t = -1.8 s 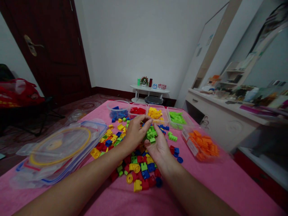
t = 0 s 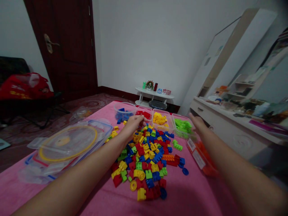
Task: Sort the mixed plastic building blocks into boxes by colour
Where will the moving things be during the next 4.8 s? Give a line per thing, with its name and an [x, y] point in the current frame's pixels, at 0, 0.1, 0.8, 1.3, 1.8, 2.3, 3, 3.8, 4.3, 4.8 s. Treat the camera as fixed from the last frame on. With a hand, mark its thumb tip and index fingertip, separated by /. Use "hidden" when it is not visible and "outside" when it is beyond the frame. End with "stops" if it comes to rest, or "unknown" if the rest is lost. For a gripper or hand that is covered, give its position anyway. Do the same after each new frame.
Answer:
bunch of red blocks: hidden hidden hidden hidden [150, 134] [143, 109] hidden hidden hidden hidden
left hand: [146, 117]/[147, 122] [150, 123]/[149, 128] [142, 152]/[144, 150] [152, 142]/[147, 142] [153, 125]/[157, 129] [145, 102]/[144, 104] [145, 140]/[155, 140] [149, 135]/[149, 134] [147, 119]/[150, 124] unknown

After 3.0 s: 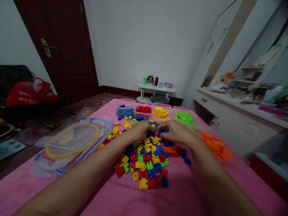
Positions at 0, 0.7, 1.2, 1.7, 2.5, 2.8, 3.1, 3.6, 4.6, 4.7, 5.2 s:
bunch of blue blocks: hidden hidden [143, 119] [138, 116] [131, 112] [132, 114] [137, 121] [149, 132] [122, 106] hidden hidden
left hand: [146, 133]/[155, 133] [149, 128]/[149, 127] [145, 112]/[149, 117] unknown
right hand: [162, 134]/[157, 130] [166, 131]/[164, 131] [160, 148]/[160, 147] [144, 127]/[144, 126] [133, 155]/[127, 151] [129, 153]/[127, 156] [142, 130]/[140, 130] [149, 120]/[149, 113] [171, 111]/[170, 111] [169, 118]/[166, 118] [165, 132]/[163, 128]

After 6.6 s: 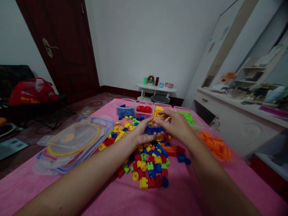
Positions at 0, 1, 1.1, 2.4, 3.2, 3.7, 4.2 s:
bunch of blue blocks: [154, 130] [124, 114] [123, 115] hidden hidden hidden hidden
left hand: [156, 119]/[160, 123] [128, 111]/[126, 112] [128, 111]/[126, 113] [151, 127]/[153, 121] [150, 117]/[152, 120] [150, 118]/[152, 120] [151, 121]/[152, 121]
right hand: [158, 120]/[158, 114] [161, 116]/[158, 118] [161, 117]/[158, 118] [169, 137]/[169, 138] [163, 128]/[163, 127] [167, 125]/[166, 125] [181, 160]/[186, 153]

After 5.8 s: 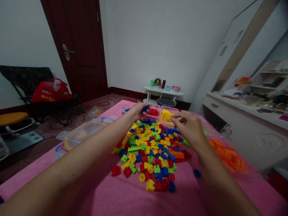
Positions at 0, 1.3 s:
left hand: [149, 105]/[150, 106] [165, 136]/[155, 139]
right hand: [174, 119]/[172, 119] [181, 137]/[179, 135]

